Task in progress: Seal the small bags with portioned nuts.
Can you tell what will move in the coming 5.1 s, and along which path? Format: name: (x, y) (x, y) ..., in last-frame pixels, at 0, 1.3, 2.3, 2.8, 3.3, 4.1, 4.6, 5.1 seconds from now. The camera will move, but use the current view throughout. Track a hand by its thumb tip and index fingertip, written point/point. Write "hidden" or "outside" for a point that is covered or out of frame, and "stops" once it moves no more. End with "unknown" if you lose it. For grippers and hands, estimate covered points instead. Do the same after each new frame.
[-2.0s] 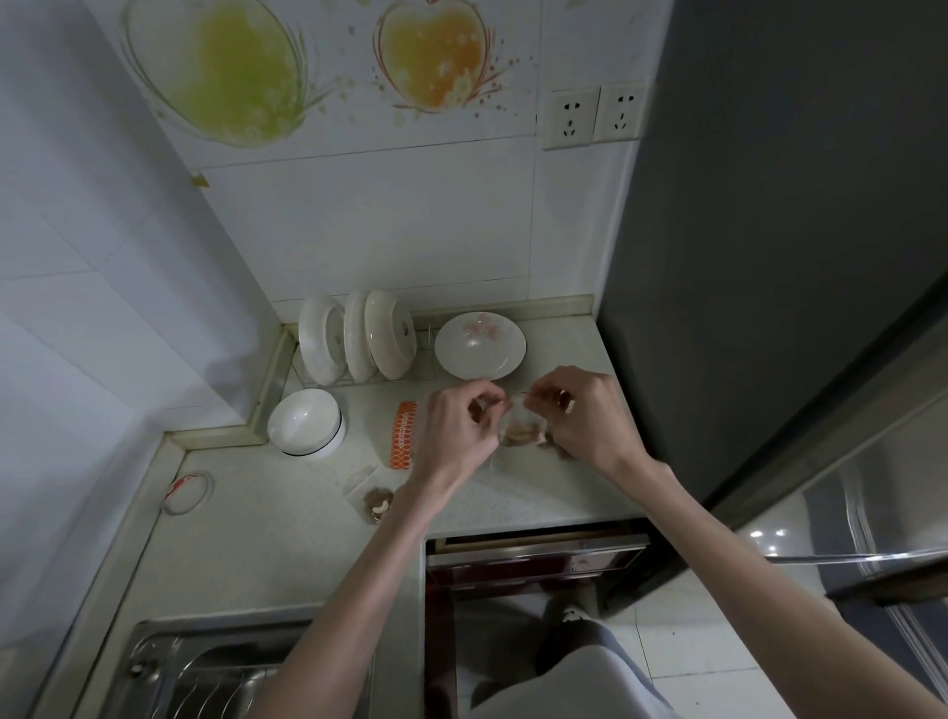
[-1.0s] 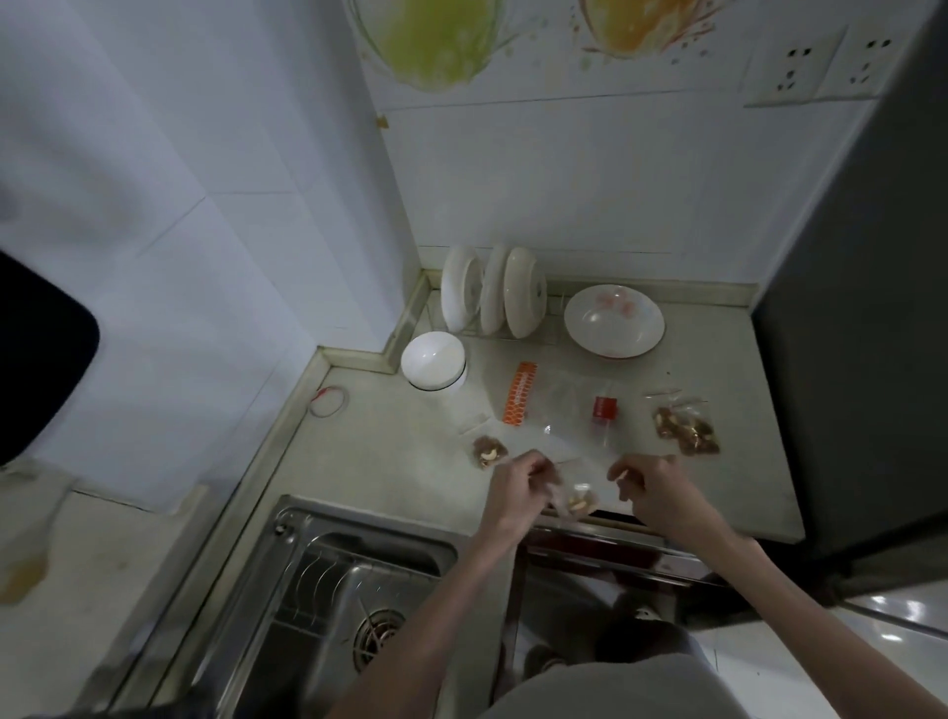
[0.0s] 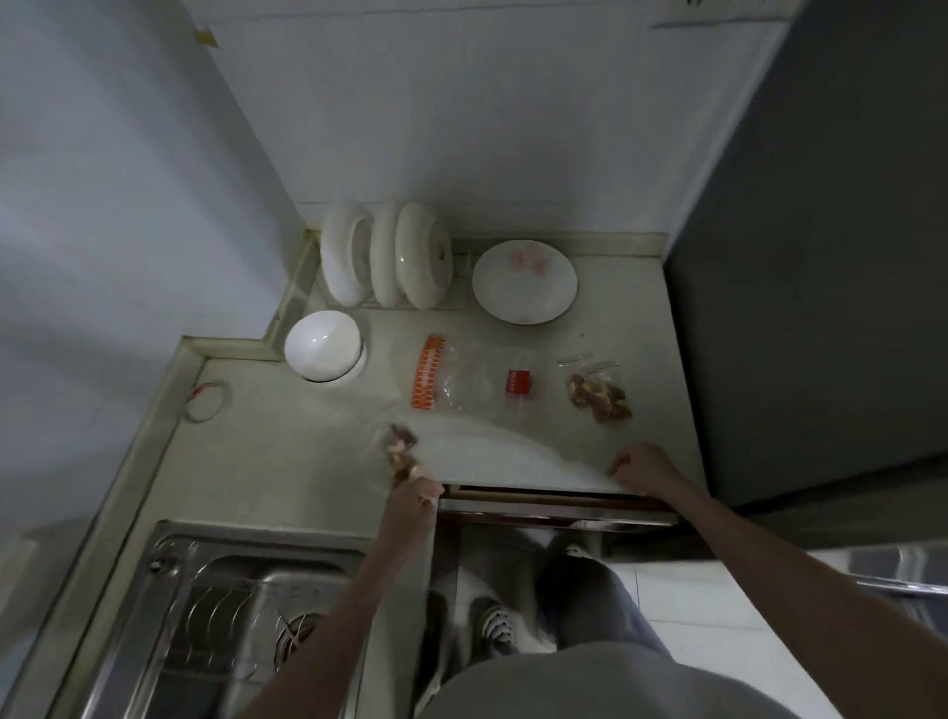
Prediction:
small clear bag of nuts: (585, 388) (563, 423) (585, 345) (570, 338) (564, 331) (546, 344) (517, 402) (465, 500)
left hand: (423, 501)/(439, 496) (552, 408)/(544, 376) (558, 317)/(571, 310) (543, 294)/(559, 297) (524, 292)/(537, 295) (519, 316)/(536, 315) (487, 390)/(493, 394) (403, 494)/(405, 489)
right hand: (619, 474)/(613, 476) (573, 406)/(572, 411) (646, 320)/(630, 325) (629, 315)/(616, 313) (618, 301)/(602, 298) (572, 315)/(557, 322) (536, 381)/(533, 387) (474, 522)/(468, 512)

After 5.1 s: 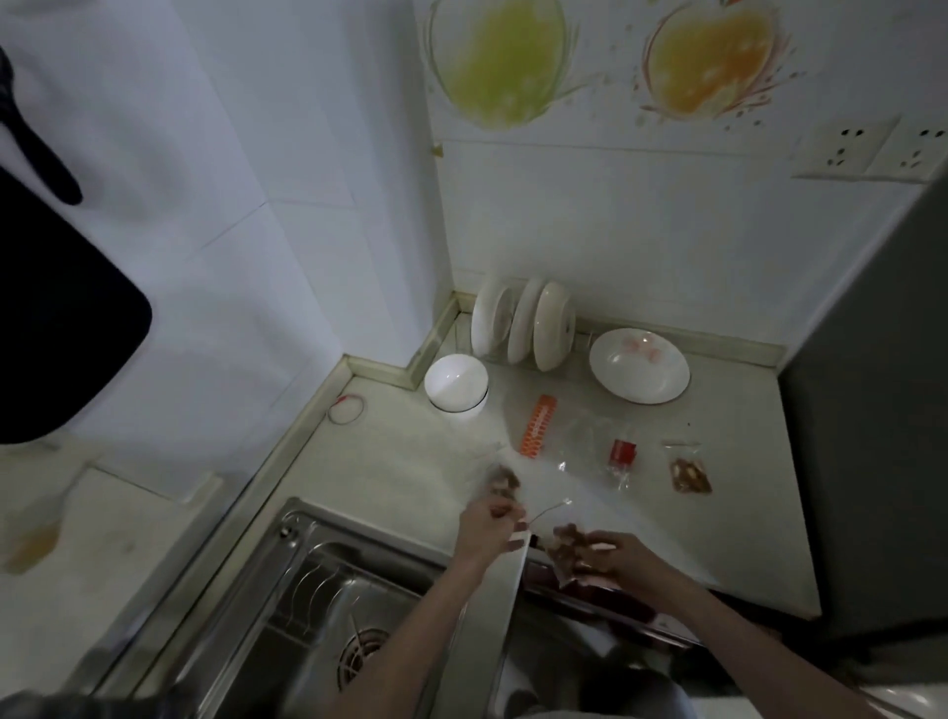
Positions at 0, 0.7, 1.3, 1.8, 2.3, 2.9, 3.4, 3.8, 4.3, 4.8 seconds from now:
small clear bag of nuts: (563, 546) (468, 483) stops
small clear bag of nuts: (687, 471) (687, 471) (687, 471) (688, 456) (673, 417) (674, 423) (664, 434) (656, 446) (591, 511) (532, 475)
left hand: (521, 514)/(524, 510) (477, 533)/(485, 532) (550, 541)/(556, 536) (587, 501)/(598, 501) (647, 412)/(646, 407) (644, 390)/(649, 393) (650, 402)/(654, 402) (633, 419)/(645, 419) (562, 479)/(572, 478) (459, 566)/(467, 549)
right hand: (579, 561)/(572, 551) (613, 534)/(606, 529) (704, 459)/(706, 442) (692, 449)/(689, 449) (688, 404)/(682, 401) (707, 397)/(696, 392) (687, 404)/(684, 403) (672, 425)/(665, 423) (580, 524)/(582, 513) (531, 478)/(539, 479)

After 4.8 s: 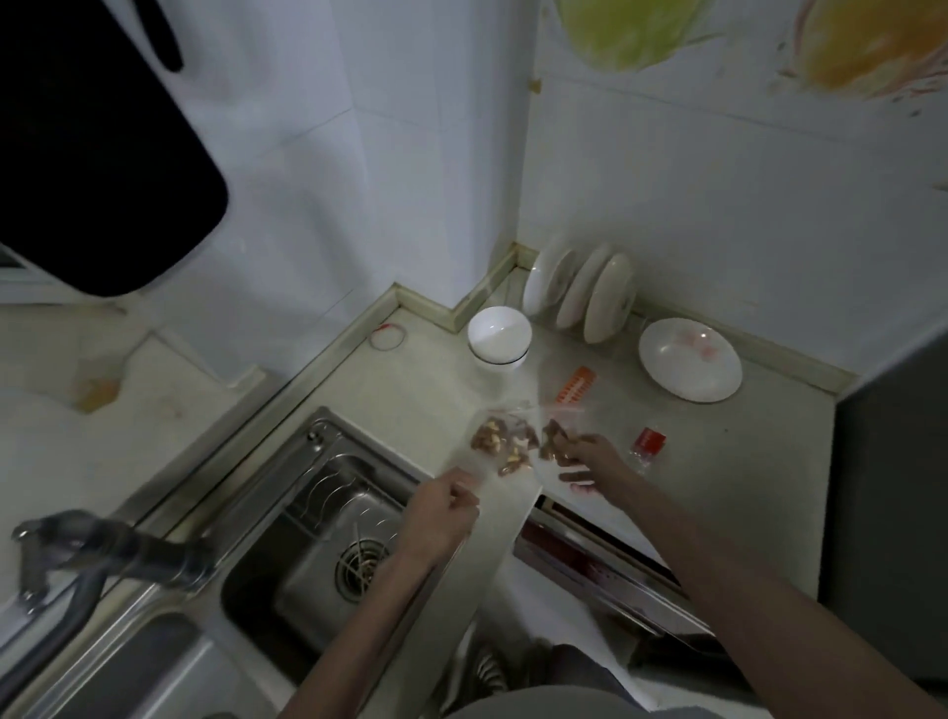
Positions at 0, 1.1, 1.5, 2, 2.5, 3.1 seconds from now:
left hand: (471, 504)/(481, 492) outside outside unknown
right hand: (556, 443)/(563, 446) outside outside outside unknown

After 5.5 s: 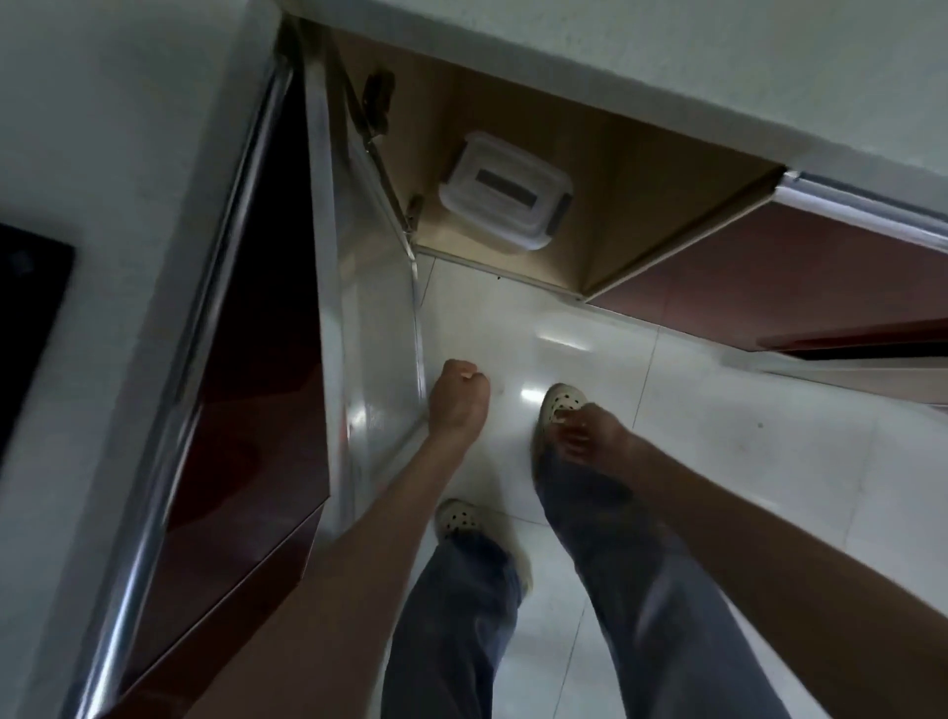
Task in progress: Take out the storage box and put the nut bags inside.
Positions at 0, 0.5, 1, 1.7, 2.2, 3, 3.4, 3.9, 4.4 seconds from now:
clear plastic storage box with grey latches: (502, 205) (502, 205) (507, 287) hidden hidden hidden hidden hidden outside
white box lid with grey handle: (505, 188) (505, 188) (520, 266) outside hidden hidden hidden outside outside
left hand: (471, 380)/(475, 371) (489, 312)/(493, 307) (484, 356)/(481, 341) outside unknown
right hand: (562, 426)/(553, 421) (544, 247)/(541, 248) (545, 312)/(548, 302) outside unknown

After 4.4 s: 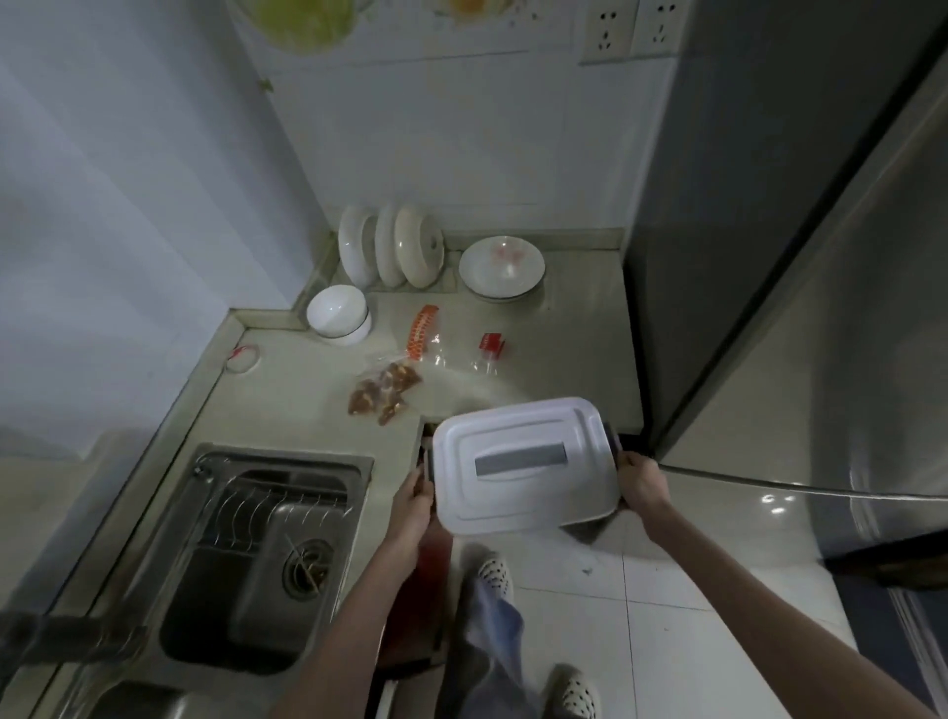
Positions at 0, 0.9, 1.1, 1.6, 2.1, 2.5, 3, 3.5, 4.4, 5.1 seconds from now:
small clear bag of nuts: (390, 411) (390, 411) (390, 411) (390, 411) (390, 411) (390, 411) (384, 413) (470, 366) (516, 378) (516, 378)
small clear bag of nuts: (364, 396) (364, 396) (364, 396) (364, 396) (364, 396) (364, 396) (364, 396) (364, 396) (362, 395) (386, 423)
small clear bag of nuts: (400, 377) (400, 377) (400, 377) (400, 377) (400, 377) (400, 377) (413, 386) (529, 356) (569, 386) (569, 386)
clear plastic storage box with grey latches: (524, 477) (547, 376) (553, 370) stops
white box lid with grey handle: (521, 461) (546, 359) (549, 341) (322, 400) (288, 413) stops
left hand: (434, 483)/(442, 468) (482, 348)/(483, 343) (477, 327)/(476, 319) (283, 441)/(282, 437) (299, 445)/(306, 451) (371, 395)/(366, 408) (379, 408)/(366, 415) (455, 344)/(449, 331) (368, 384)/(369, 379) (391, 410)/(381, 405)
right hand: (622, 469)/(604, 473) (600, 366)/(607, 374) (597, 363)/(608, 374) (458, 345)/(445, 340) (410, 378)/(399, 379) (393, 369)/(409, 357) (408, 389)/(410, 389) (511, 348)/(517, 342) (432, 366)/(416, 368) (400, 397)/(395, 388)

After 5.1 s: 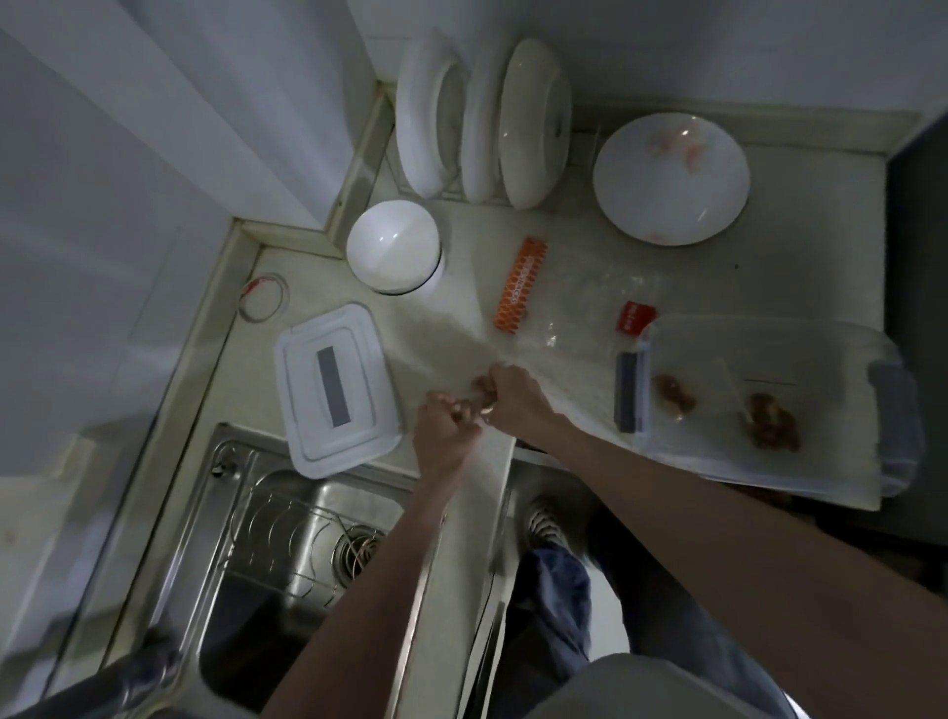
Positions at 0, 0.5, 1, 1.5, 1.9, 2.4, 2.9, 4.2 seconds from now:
small clear bag of nuts: (483, 397) (765, 383) hidden hidden hidden hidden hidden hidden
small clear bag of nuts: (459, 412) (654, 364) hidden hidden hidden hidden hidden hidden
clear plastic storage box with grey latches: (763, 406) (763, 406) (763, 406) (763, 406) (763, 406) (763, 406) (763, 406) (738, 429)
white box lid with grey handle: (335, 387) (335, 387) (335, 387) (335, 387) (329, 371) (348, 385) (637, 353) (761, 414)
left hand: (473, 419)/(459, 408) (676, 386)/(689, 346) (529, 395)/(534, 380) (317, 463)/(292, 453) (323, 472)/(323, 471) (329, 450)/(322, 445) (556, 371)/(534, 361) (656, 408)/(649, 395)
right hand: (490, 407)/(483, 392) (772, 412)/(793, 403) (673, 437)/(653, 455) (417, 431)/(409, 415) (387, 406)/(416, 391) (390, 414)/(406, 370) (756, 355)/(784, 327) (896, 454)/(889, 390)

